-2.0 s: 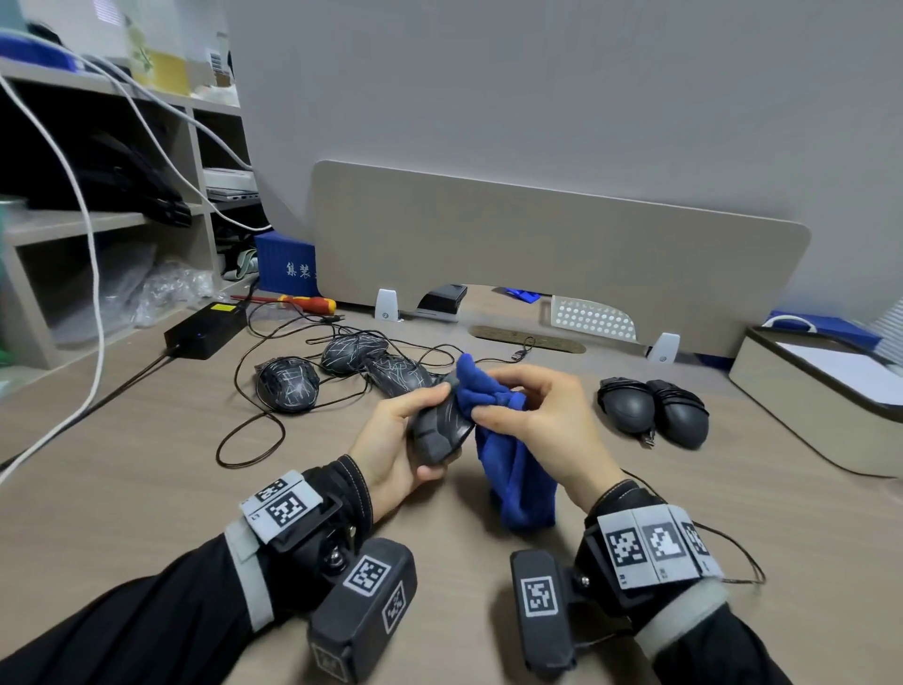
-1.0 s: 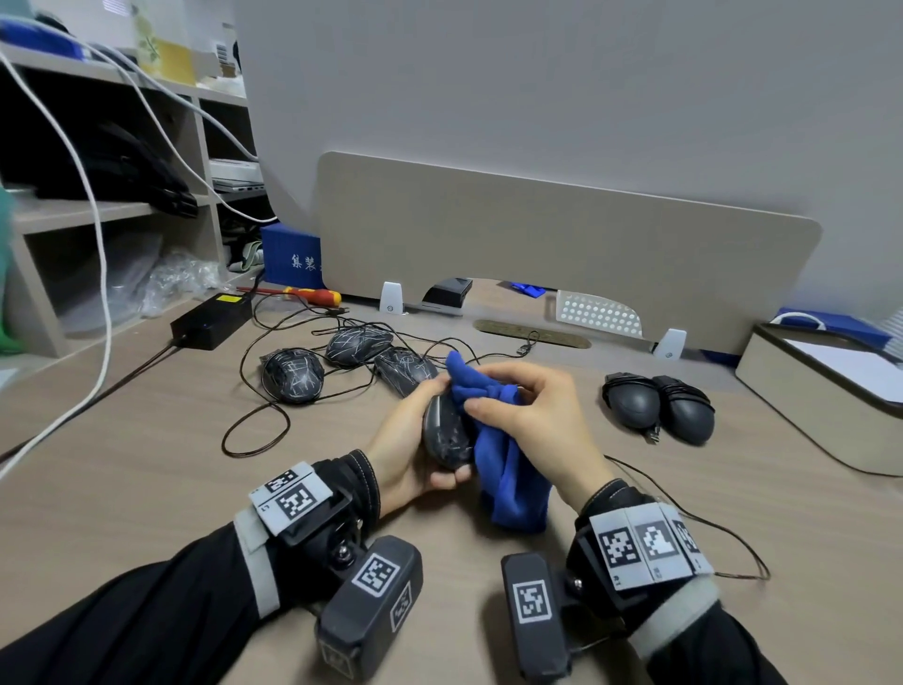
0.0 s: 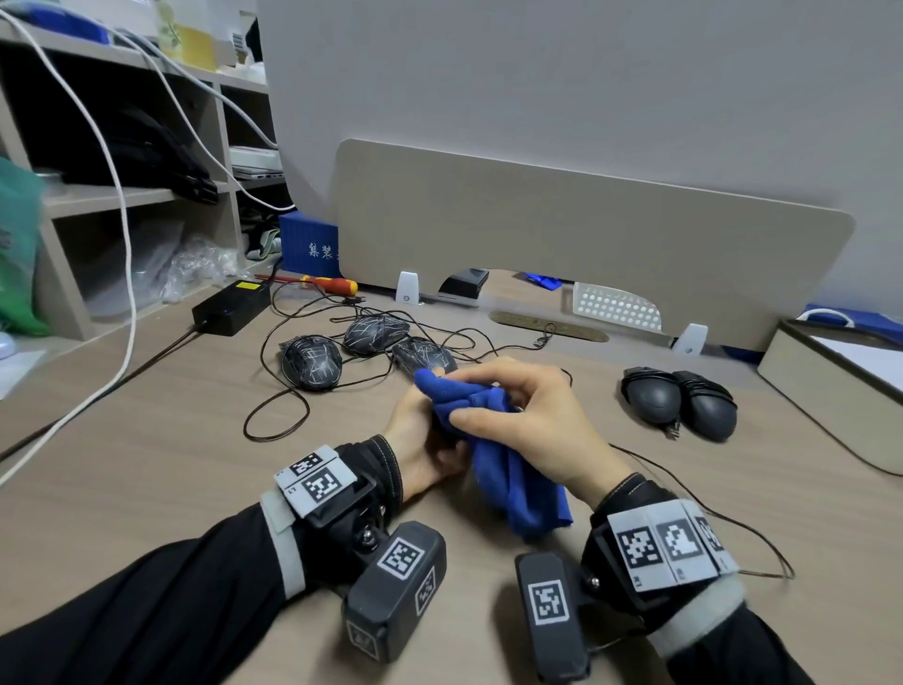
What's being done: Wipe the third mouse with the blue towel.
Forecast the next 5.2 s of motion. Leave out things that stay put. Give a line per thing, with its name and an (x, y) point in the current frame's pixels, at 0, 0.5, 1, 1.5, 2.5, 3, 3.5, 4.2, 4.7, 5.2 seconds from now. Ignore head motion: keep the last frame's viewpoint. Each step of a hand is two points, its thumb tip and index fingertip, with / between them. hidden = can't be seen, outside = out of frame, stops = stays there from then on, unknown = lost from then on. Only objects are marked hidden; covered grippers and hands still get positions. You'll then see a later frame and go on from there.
dark gray wired mouse: (446, 431) (439, 389) (446, 398) (452, 415) (468, 431) (464, 428) (474, 403) (480, 402) (435, 416) (450, 414)
blue towel: (504, 459) (526, 451) (535, 447) (522, 454) (526, 444) (523, 446) (558, 422) (561, 413) (515, 453) (537, 458)
left hand: (447, 371)/(486, 393) (447, 369)/(492, 383) (456, 352)/(503, 382) (463, 359)/(497, 389) (477, 371)/(505, 403) (469, 372)/(496, 403) (455, 352)/(504, 383) (479, 371)/(511, 389) (466, 377)/(484, 397) (461, 374)/(482, 404)
right hand: (461, 417)/(449, 382) (491, 415)/(478, 386) (495, 407)/(482, 376) (478, 404)/(470, 370) (491, 382)/(480, 356) (489, 391)/(477, 364) (564, 342)/(581, 332) (560, 344)/(566, 329) (473, 401)/(465, 377) (513, 394)/(500, 386)

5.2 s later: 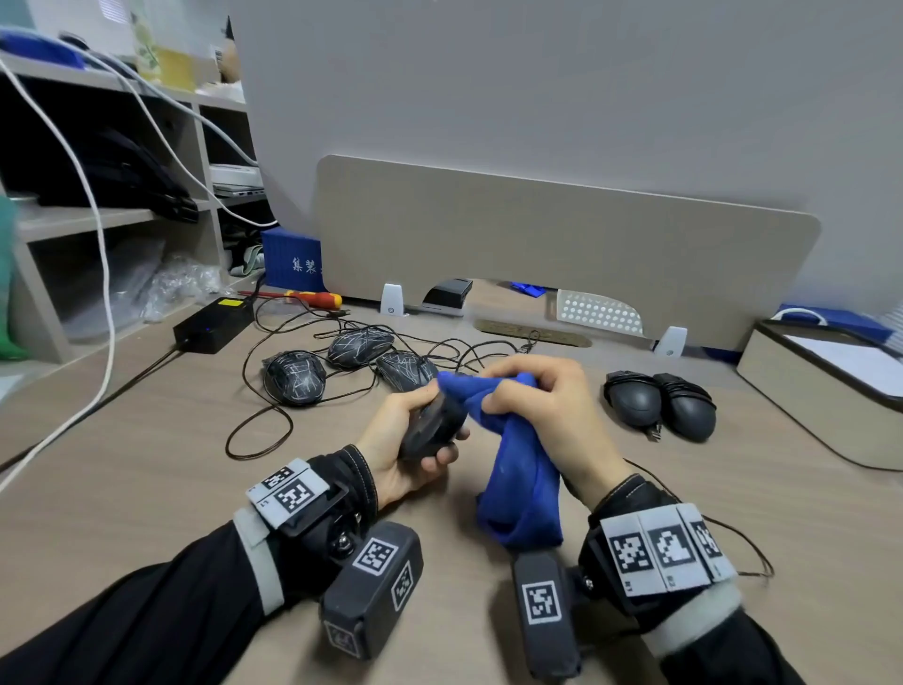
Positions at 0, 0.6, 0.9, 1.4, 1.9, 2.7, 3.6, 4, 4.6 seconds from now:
dark gray wired mouse: (433, 425) (419, 434) (419, 427) (441, 416) (464, 425) (460, 422) stops
blue towel: (516, 466) (499, 475) (500, 473) (505, 465) (526, 453) (526, 463) (517, 467) (510, 470) (526, 463)
left hand: (443, 385)/(465, 413) (444, 399)/(471, 406) (447, 398)/(471, 399) (451, 382)/(479, 401) (490, 445)/(487, 400) (488, 436)/(481, 394) (481, 437)/(484, 398) (479, 437)/(484, 394) (489, 439)/(477, 381)
right hand: (491, 404)/(478, 396) (449, 419)/(452, 396) (455, 427)/(458, 409) (484, 393)/(497, 392) (504, 373)/(509, 378) (521, 388)/(528, 391) (500, 394)/(474, 369) (485, 401)/(459, 379) (509, 383)/(493, 377)

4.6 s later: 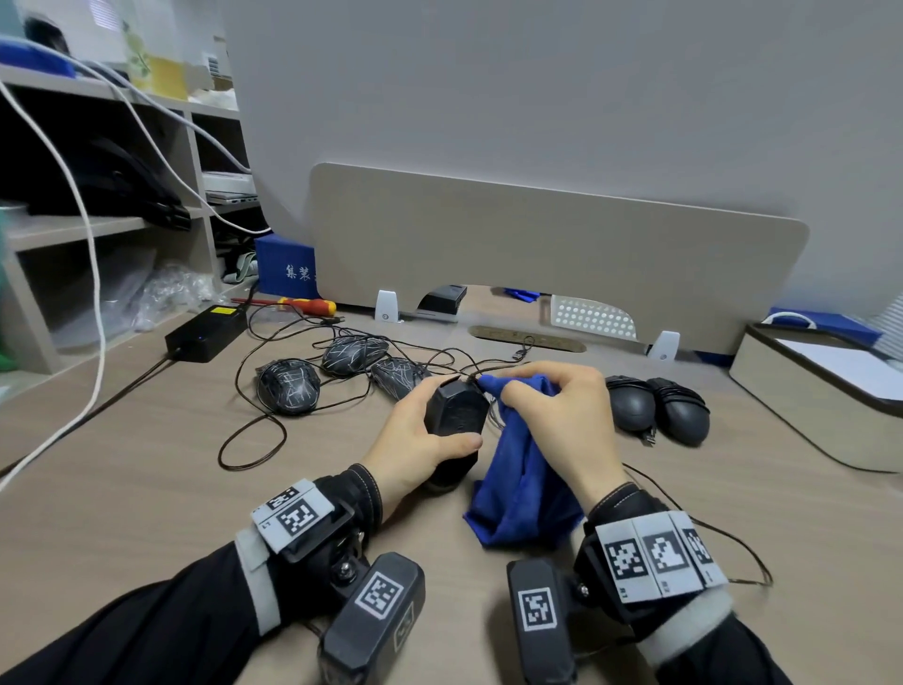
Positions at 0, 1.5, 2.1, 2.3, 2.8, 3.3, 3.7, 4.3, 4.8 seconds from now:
dark gray wired mouse: (454, 427) (451, 420) (463, 431) (460, 426) (447, 428) (451, 439) (446, 420) (456, 420) (474, 434)
blue towel: (522, 470) (532, 467) (521, 471) (519, 472) (516, 483) (508, 486) (540, 455) (542, 450) (532, 468)
left hand: (484, 446)/(472, 388) (462, 458)/(469, 385) (499, 458)/(478, 378) (497, 446)/(461, 378) (483, 457)/(454, 373) (484, 475)/(472, 376) (471, 455)/(460, 393) (487, 449)/(471, 384) (500, 461)/(493, 400)
right hand: (504, 391)/(488, 384) (516, 392)/(497, 385) (497, 403)/(479, 397) (506, 397)/(492, 392) (479, 429)/(458, 419) (468, 424)/(447, 413) (557, 384)/(543, 361) (553, 362)/(567, 353) (520, 398)/(513, 402)

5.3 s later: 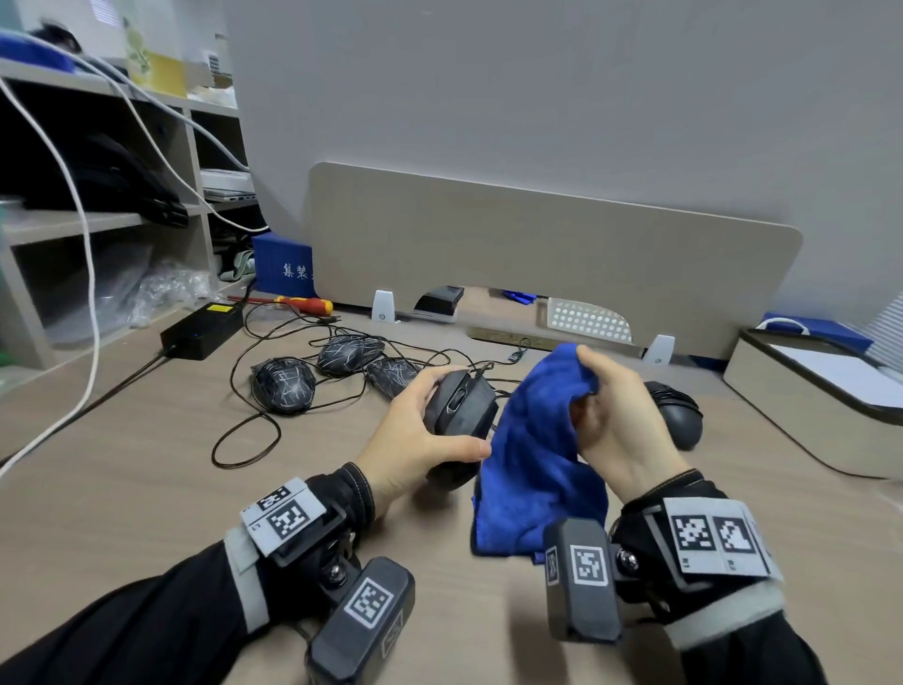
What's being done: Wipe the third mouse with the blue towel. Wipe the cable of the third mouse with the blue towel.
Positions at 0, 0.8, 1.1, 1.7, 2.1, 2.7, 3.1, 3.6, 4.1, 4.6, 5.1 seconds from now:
dark gray wired mouse: (459, 422) (466, 433) (441, 443) (421, 468) (410, 479) (377, 522) (339, 508) (311, 502) (281, 495) stops
blue towel: (538, 458) (520, 484) (520, 484) (513, 481) (513, 476) (536, 451) (521, 454) (514, 457) (509, 461) (531, 451) (507, 457)
left hand: (490, 454)/(471, 377) (479, 476)/(486, 379) (469, 483)/(508, 404) (476, 420)/(486, 435) (478, 446)/(479, 414) (388, 476)/(391, 433) (350, 478)/(364, 441) (498, 413)/(492, 410) (476, 409)/(483, 420) (468, 419)/(461, 429) (480, 394)/(490, 412)
right hand: (570, 353)/(554, 362) (495, 397)/(487, 408) (494, 402)/(494, 421) (486, 393)/(481, 419) (511, 395)/(495, 410) (556, 384)/(549, 384) (527, 387)/(509, 388) (524, 395)/(509, 396) (496, 399)/(479, 395) (551, 378)/(542, 377) (498, 386)/(482, 389)

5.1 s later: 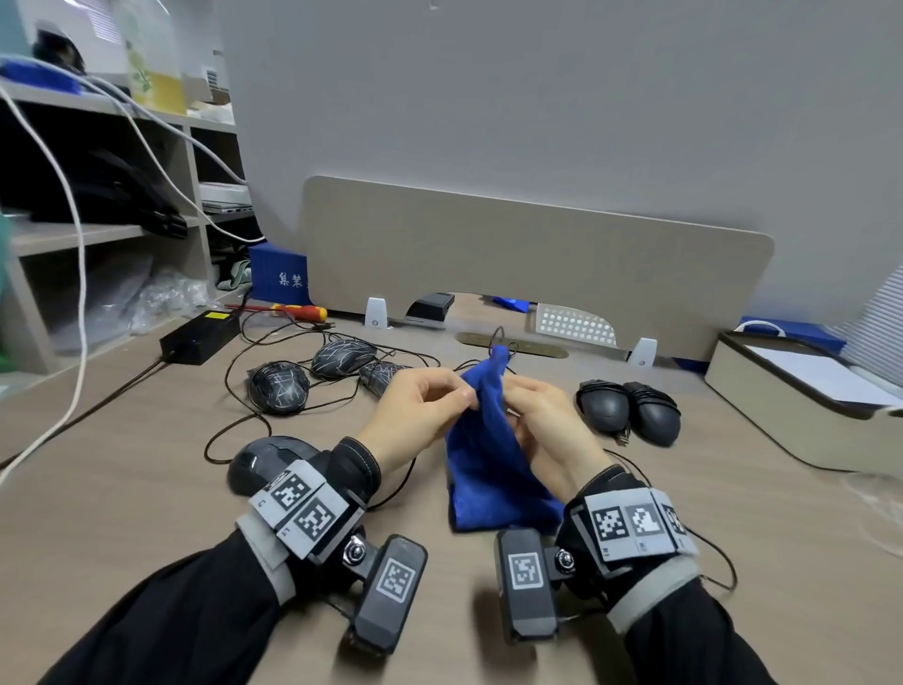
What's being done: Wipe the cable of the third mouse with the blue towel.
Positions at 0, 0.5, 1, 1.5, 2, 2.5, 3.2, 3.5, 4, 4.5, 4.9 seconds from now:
blue towel: (490, 452) (514, 441) (491, 450) (516, 442) (509, 440) (479, 444) (491, 438) (487, 439) (496, 437) (492, 440) (509, 438)
left hand: (463, 392)/(472, 409) (433, 384)/(439, 400) (480, 403)/(473, 408) (465, 395)/(457, 411) (463, 392)/(461, 403) (460, 399)/(463, 411) (451, 388)/(460, 392) (469, 395)/(459, 410) (464, 380)/(460, 383) (486, 392)/(474, 396) (464, 393)/(454, 410)
right hand: (481, 385)/(466, 388) (526, 371)/(525, 378) (486, 372)/(472, 386) (541, 374)/(543, 381) (521, 360)/(511, 370) (479, 381)/(466, 379) (495, 369)/(485, 370) (499, 382)/(491, 382) (507, 363)/(499, 366) (496, 370)/(486, 373) (535, 374)/(545, 378)

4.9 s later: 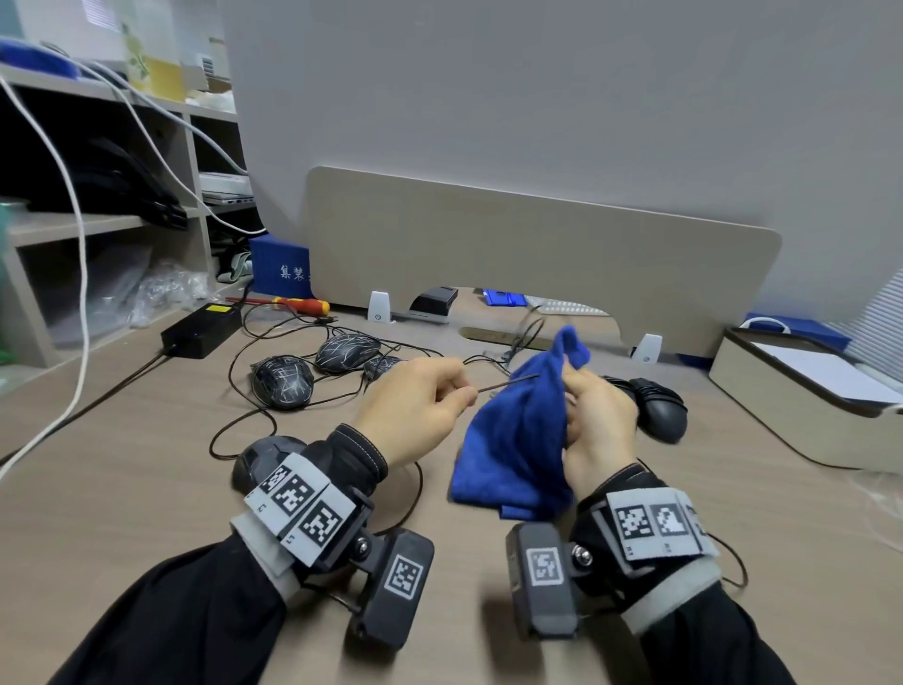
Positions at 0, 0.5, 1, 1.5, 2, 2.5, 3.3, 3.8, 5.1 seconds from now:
blue towel: (519, 435) (506, 435) (521, 435) (499, 434) (516, 434) (527, 437) (507, 433) stops
left hand: (474, 389)/(464, 407) (480, 396)/(480, 409) (429, 368)/(429, 389) (478, 395)/(471, 411) (453, 380)/(459, 387) (476, 389)/(479, 411) (475, 392)/(484, 410) (440, 402)/(462, 366) (456, 388)/(463, 361)
right hand: (546, 370)/(557, 375) (510, 363)/(502, 367) (543, 364)/(547, 373) (506, 377)/(496, 379) (530, 364)/(524, 370) (556, 368)/(570, 385) (525, 359)/(512, 372) (540, 358)/(521, 365) (542, 348)/(507, 380)

